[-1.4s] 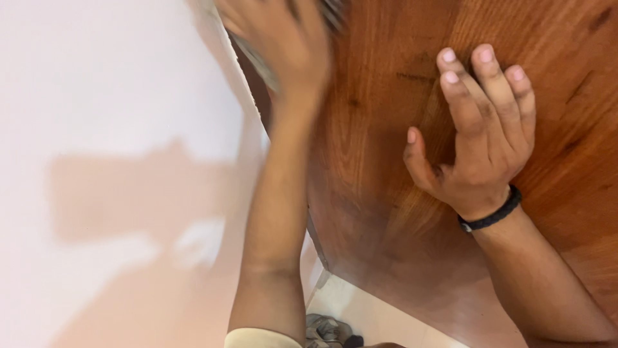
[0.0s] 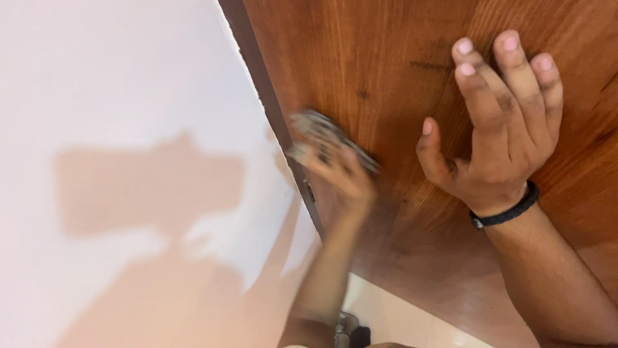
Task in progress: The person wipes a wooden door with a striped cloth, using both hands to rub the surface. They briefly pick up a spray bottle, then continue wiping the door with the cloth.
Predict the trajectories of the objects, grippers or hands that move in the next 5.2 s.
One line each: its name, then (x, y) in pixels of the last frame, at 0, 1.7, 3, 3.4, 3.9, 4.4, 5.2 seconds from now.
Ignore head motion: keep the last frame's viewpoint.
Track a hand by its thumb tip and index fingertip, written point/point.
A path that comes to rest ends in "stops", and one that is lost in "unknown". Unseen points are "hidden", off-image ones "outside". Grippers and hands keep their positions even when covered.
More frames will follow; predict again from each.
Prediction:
striped checked cloth: (330, 143) (250, 42) (446, 209) (405, 72) (319, 31) (363, 74) (286, 111)
left hand: (361, 157)/(348, 136) (297, 7)/(271, 1) (470, 215)/(471, 209) (437, 94)/(422, 72) (350, 10)/outside (386, 96)/(374, 90) (311, 123)/(279, 122)
right hand: (435, 120)/(466, 67) (468, 157)/(493, 115) (543, 200)/(563, 172) (544, 196)/(581, 157) (466, 154)/(510, 109) (463, 141)/(498, 102) (457, 150)/(496, 109)

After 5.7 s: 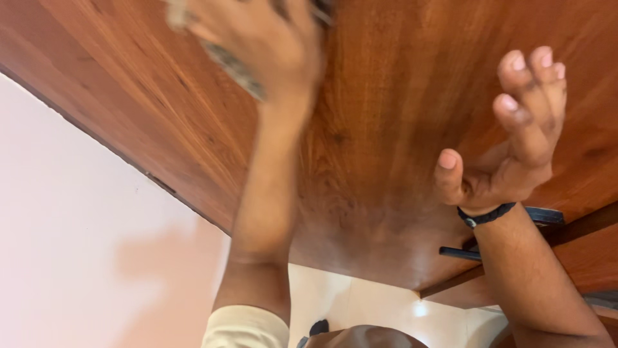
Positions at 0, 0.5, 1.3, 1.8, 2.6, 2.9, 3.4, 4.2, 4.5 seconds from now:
striped checked cloth: (246, 29) (288, 72) (342, 126) (393, 159) (323, 21) (390, 39) (342, 14) (478, 118) (404, 131)
right hand: (445, 145)/(501, 97) (508, 164)/(560, 118) (473, 168)/(507, 132) (468, 179)/(513, 146) (605, 196)/outside (600, 202)/outside (608, 210)/outside (585, 211)/outside (599, 210)/outside

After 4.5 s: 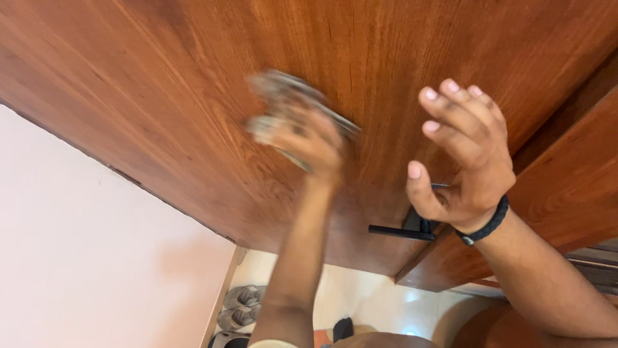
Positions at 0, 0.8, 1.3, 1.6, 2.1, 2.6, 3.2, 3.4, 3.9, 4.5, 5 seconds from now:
striped checked cloth: (297, 114) (301, 17) (283, 4) (451, 42) (369, 16) (313, 48) (440, 21) (461, 92) (471, 60) (562, 138) outside
left hand: (323, 119)/(307, 116) (354, 14)/outside outside (477, 48)/(472, 35) (429, 35)/(424, 18) (349, 62)/(341, 47) (491, 25)/outside (492, 91)/(518, 67) (501, 78)/(530, 49) (574, 182)/outside outside
right hand: (417, 157)/(435, 125) (499, 154)/(525, 127) (535, 147)/(562, 119) (546, 143)/(573, 116) (568, 145)/(595, 120) (575, 156)/(600, 128) (576, 158)/(601, 130) (583, 158)/(609, 129) (606, 167)/outside (617, 246)/outside outside

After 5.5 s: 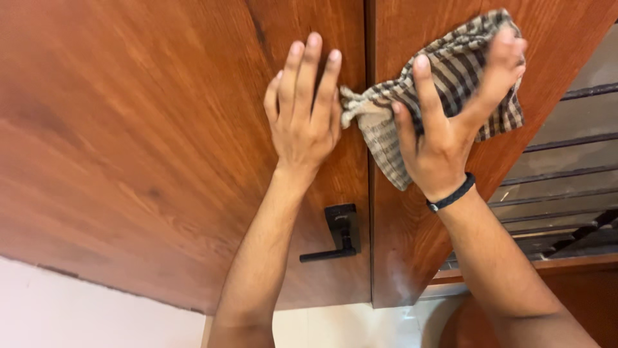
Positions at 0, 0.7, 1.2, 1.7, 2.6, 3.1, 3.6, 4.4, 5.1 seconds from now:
striped checked cloth: (444, 92) (419, 62) (419, 53) (419, 51) (392, 149) (374, 60) (433, 64) (522, 51) (490, 97)
left hand: (325, 84)/(330, 50) (314, 95)/(309, 59) (314, 94)/(308, 56) (301, 96)/(301, 57) (300, 110)/(299, 73) (316, 114)/(305, 78) (340, 116)/(318, 74) (343, 123)/(320, 75) (350, 120)/(325, 74)
right hand: (399, 99)/(418, 58) (383, 79)/(404, 29) (380, 67)/(402, 12) (386, 66)/(409, 10) (364, 159)/(374, 127) (349, 69)/(349, 17) (409, 73)/(399, 29) (468, 54)/(478, 6) (449, 109)/(472, 67)

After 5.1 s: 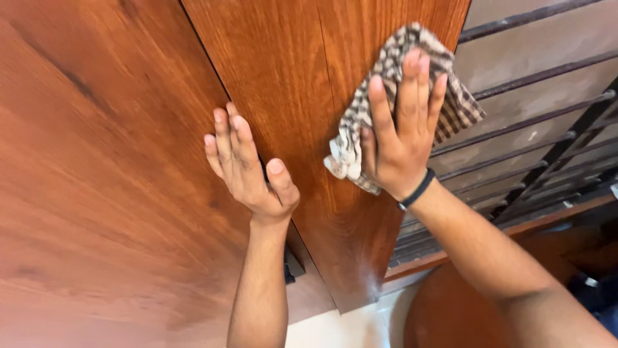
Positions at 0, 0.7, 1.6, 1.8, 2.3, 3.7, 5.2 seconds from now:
striped checked cloth: (404, 108) (397, 141) (403, 50) (339, 91) (318, 171) (142, 139) (213, 129)
left hand: (272, 158)/(235, 117) (268, 158)/(230, 119) (255, 169)/(229, 127) (251, 173)/(223, 129) (254, 172)/(226, 126) (104, 206)/(62, 186) (111, 220)/(73, 199)
right hand: (372, 122)/(381, 83) (371, 141)/(386, 103) (359, 33)/outside (312, 90)/(294, 54) (295, 191)/(294, 161) (111, 161)/(68, 125) (195, 132)/(164, 92)

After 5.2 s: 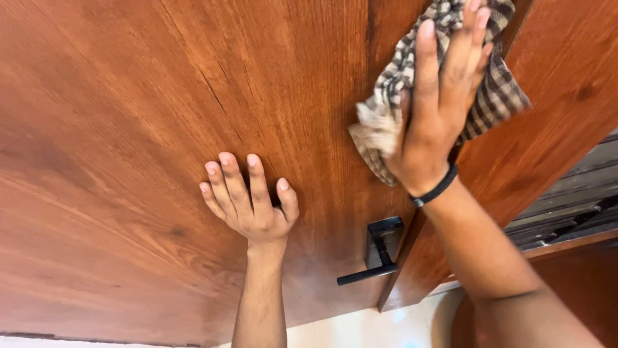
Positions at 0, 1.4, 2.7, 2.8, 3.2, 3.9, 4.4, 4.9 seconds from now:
striped checked cloth: (439, 87) (227, 146) (337, 99) (316, 116) (347, 166) (251, 143) (174, 148) (220, 135)
left hand: (279, 180)/(249, 153) (146, 200)/(115, 176) (151, 202)/(129, 173) (149, 201)/(126, 172) (148, 201)/(126, 173) (144, 209)/(125, 179) (72, 223)/(31, 199) (132, 193)/(101, 165)
right hand: (390, 92)/(412, 37) (224, 149)/(181, 127) (295, 90)/(318, 43) (281, 118)/(308, 84) (313, 181)/(331, 149) (221, 155)/(218, 120) (174, 148)/(125, 135) (201, 154)/(165, 130)

